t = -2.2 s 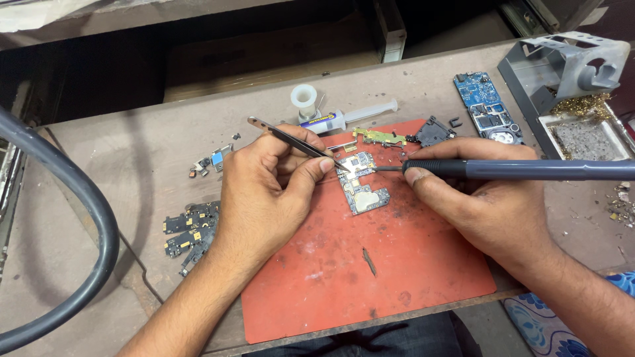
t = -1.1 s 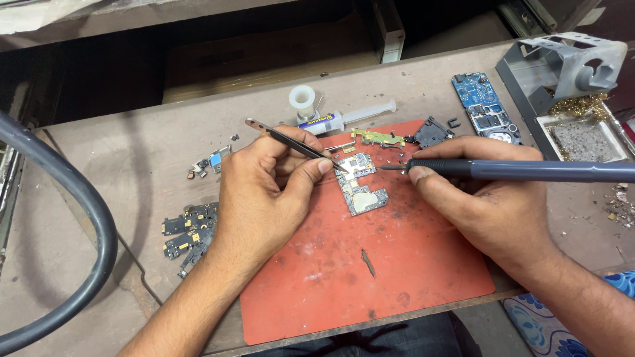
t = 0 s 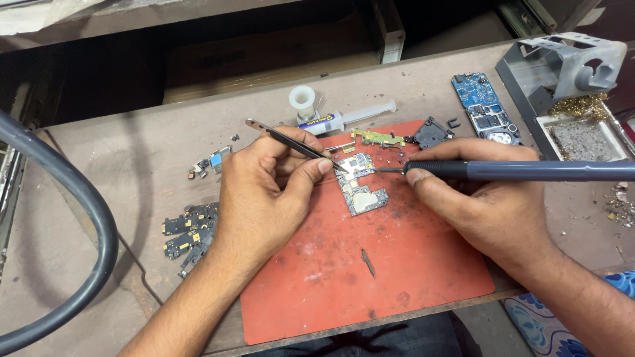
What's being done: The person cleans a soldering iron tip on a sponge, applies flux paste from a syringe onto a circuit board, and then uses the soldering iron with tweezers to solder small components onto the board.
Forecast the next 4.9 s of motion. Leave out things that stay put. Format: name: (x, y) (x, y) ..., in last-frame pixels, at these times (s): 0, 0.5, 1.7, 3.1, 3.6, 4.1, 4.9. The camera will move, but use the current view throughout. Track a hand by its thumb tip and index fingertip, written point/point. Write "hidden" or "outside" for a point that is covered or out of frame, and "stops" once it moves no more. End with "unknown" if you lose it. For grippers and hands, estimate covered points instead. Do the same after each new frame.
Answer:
right hand: (415, 174)/(416, 160) (414, 175)/(416, 163) (419, 171)/(419, 160) (418, 173)/(417, 161) (419, 171)/(418, 160) (405, 184)/(406, 167) (404, 184)/(406, 167)

